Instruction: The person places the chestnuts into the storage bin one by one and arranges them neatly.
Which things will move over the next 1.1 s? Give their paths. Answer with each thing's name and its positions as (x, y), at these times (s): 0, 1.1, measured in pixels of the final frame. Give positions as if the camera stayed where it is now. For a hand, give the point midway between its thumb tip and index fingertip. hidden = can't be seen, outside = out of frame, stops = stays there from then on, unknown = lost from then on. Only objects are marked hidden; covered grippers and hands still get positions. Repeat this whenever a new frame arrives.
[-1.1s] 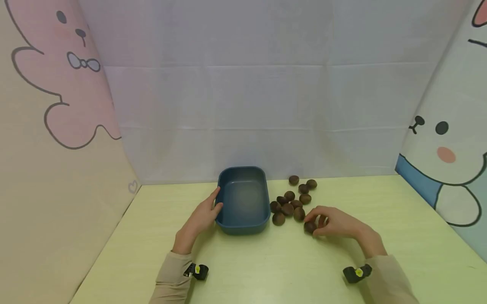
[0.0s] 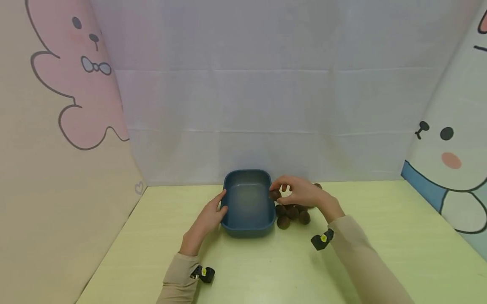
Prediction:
brown chestnut: (275, 195) (241, 176)
right hand: (273, 196) (237, 182)

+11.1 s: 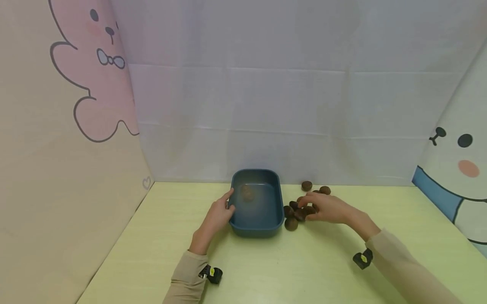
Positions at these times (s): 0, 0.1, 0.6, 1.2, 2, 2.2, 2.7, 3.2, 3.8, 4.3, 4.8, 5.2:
brown chestnut: (300, 215) (300, 215) (300, 215) (297, 207) (277, 196) (271, 194) (250, 192) (246, 195) (245, 196) (242, 205) stops
right hand: (301, 213) (301, 215) (299, 218) (295, 209) (272, 198) (264, 197) (250, 195) (243, 201) (242, 202) (258, 196) (277, 199) (288, 206)

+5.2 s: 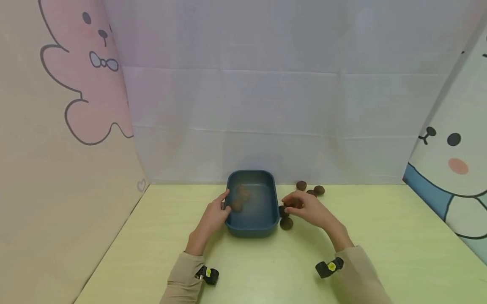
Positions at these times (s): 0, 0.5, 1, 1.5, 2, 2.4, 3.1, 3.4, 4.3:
brown chestnut: (286, 224) (286, 224) (287, 223) (289, 212) (280, 204) (263, 201) (241, 201) (239, 207) (242, 214)
right hand: (283, 207) (285, 217) (286, 224) (286, 213) (277, 206) (258, 204) (238, 207) (237, 213) (260, 196)

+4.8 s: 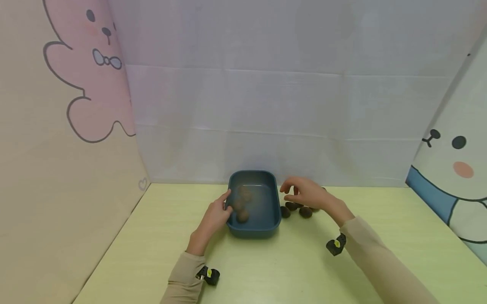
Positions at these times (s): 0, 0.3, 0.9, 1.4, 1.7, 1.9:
brown chestnut: (306, 212) (306, 212) (306, 212) (305, 213) (303, 205) (298, 199)
right hand: (282, 196) (290, 198) (303, 209) (304, 214) (301, 206) (296, 200)

